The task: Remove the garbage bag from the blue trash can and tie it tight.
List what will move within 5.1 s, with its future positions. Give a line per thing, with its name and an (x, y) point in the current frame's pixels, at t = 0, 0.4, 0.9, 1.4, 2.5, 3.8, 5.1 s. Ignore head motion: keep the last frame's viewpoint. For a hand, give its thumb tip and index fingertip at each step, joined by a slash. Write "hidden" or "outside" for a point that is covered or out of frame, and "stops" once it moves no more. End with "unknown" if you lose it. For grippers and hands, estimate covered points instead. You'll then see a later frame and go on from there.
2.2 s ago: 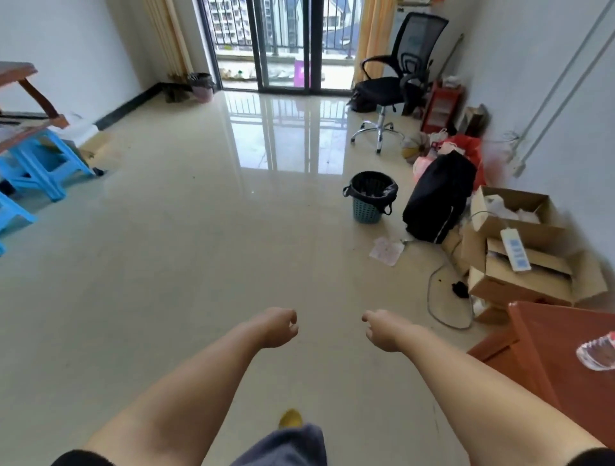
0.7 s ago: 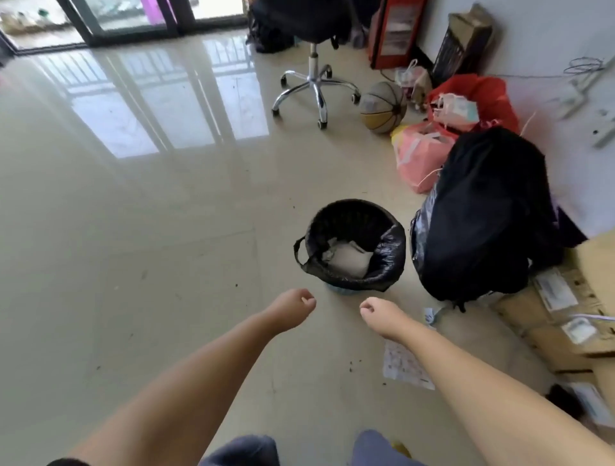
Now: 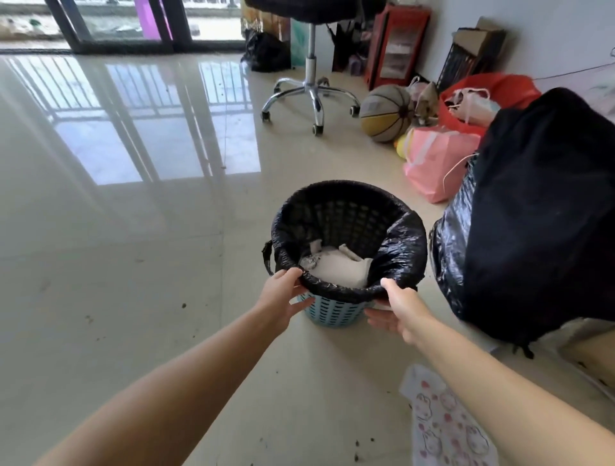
blue plastic mesh trash can: (341, 274) (284, 291) (261, 305) (261, 305) (261, 305) (242, 315) hidden
black garbage bag: (347, 240) (292, 260) (291, 260) (291, 259) (261, 263) (248, 310) hidden
left hand: (301, 271)/(305, 275) (208, 285)/(236, 303) (231, 297)/(231, 309) (209, 290)/(212, 287) (269, 258)/(285, 267) (197, 271)/(201, 257) unknown
right hand: (379, 282)/(375, 289) (363, 280)/(349, 293) (337, 297)/(333, 317) (381, 266)/(383, 271) (292, 264)/(278, 261) (257, 296)/(250, 298) unknown

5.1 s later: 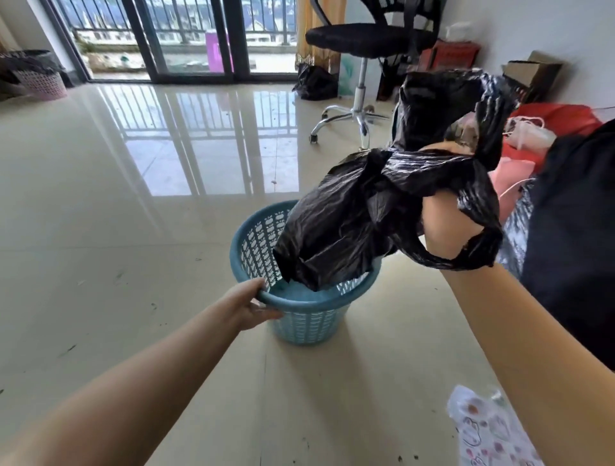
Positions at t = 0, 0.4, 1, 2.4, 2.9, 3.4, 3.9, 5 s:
black garbage bag: hidden (398, 290) (382, 349) (369, 348) (363, 352) (363, 360) (361, 366) (350, 359)

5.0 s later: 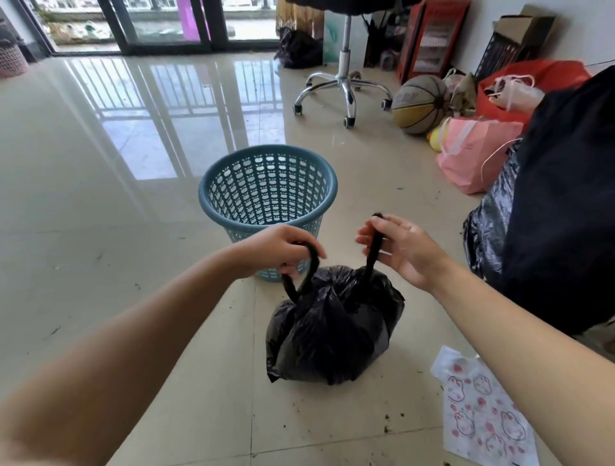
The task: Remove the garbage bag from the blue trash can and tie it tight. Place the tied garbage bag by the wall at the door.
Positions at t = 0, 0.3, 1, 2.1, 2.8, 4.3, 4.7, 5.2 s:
black garbage bag: (333, 325) (332, 337) (333, 360) hidden hidden hidden hidden hidden
left hand: (304, 256)/(322, 259) (342, 259)/(352, 238) (342, 314)/(319, 318) unknown
right hand: (370, 219)/(366, 225) (322, 261)/(329, 273) (355, 317)/(358, 313) unknown

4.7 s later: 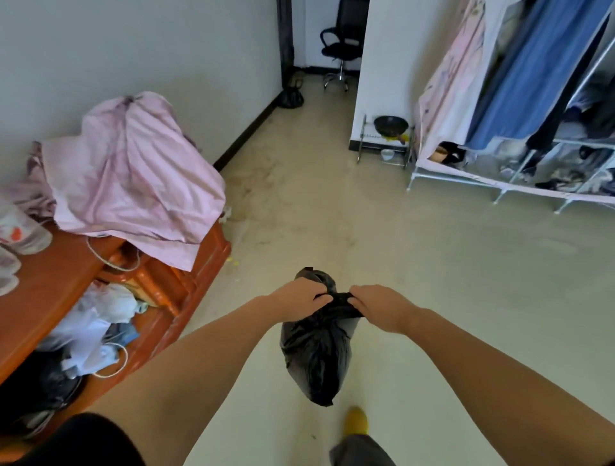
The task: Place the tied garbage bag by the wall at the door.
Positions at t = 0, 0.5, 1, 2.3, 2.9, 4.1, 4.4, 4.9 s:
black garbage bag: (318, 341) (339, 226) (321, 163) (312, 84) (313, 66) (289, 64) (287, 79) (281, 104)
left hand: (330, 293)/(313, 302) (335, 174)/(326, 181) (322, 119)/(314, 123) (314, 55)/(310, 55) (310, 39)/(307, 43) (283, 44)/(284, 48) (273, 60)/(275, 63) (265, 65)/(265, 67)
right hand: (349, 297)/(359, 304) (347, 173)/(354, 177) (331, 119)/(336, 122) (320, 55)/(323, 57) (314, 37)/(317, 41) (286, 41)/(289, 42) (280, 62)/(281, 64) (280, 88)/(282, 90)

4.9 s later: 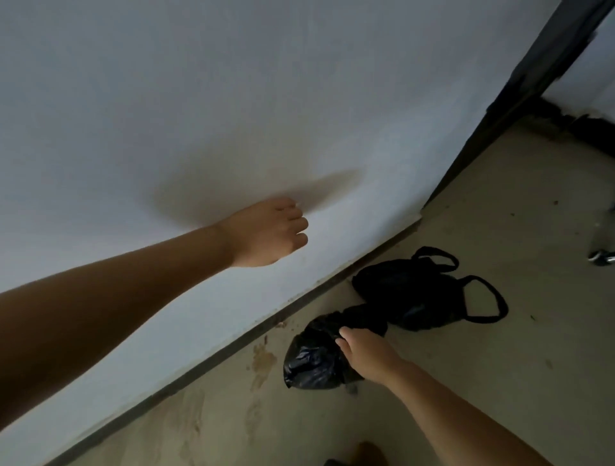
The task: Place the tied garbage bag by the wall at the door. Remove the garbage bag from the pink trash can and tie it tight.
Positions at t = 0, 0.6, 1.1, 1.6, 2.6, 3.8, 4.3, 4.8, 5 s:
left hand: (281, 228)/(273, 240) (286, 229)/(275, 231) (293, 266)/(312, 257) unknown
right hand: (336, 335)/(342, 345) (350, 347)/(355, 342) (393, 313)/(394, 285) unknown

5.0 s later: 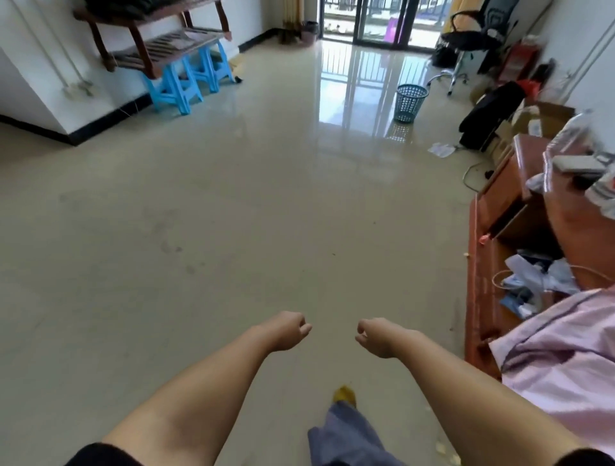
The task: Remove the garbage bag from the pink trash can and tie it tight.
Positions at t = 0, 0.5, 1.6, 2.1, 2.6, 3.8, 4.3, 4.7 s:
left hand: (309, 326)/(299, 332) (312, 198)/(304, 208) (324, 81)/(320, 88) (316, 55)/(313, 62) (320, 39)/(317, 45) (300, 9)/(299, 14) (294, 2)/(292, 6) outside
right hand: (359, 333)/(363, 328) (347, 195)/(350, 197) (349, 81)/(352, 87) (335, 54)/(337, 60) (338, 39)/(340, 44) (313, 11)/(314, 15) (307, 3)/(309, 8) outside

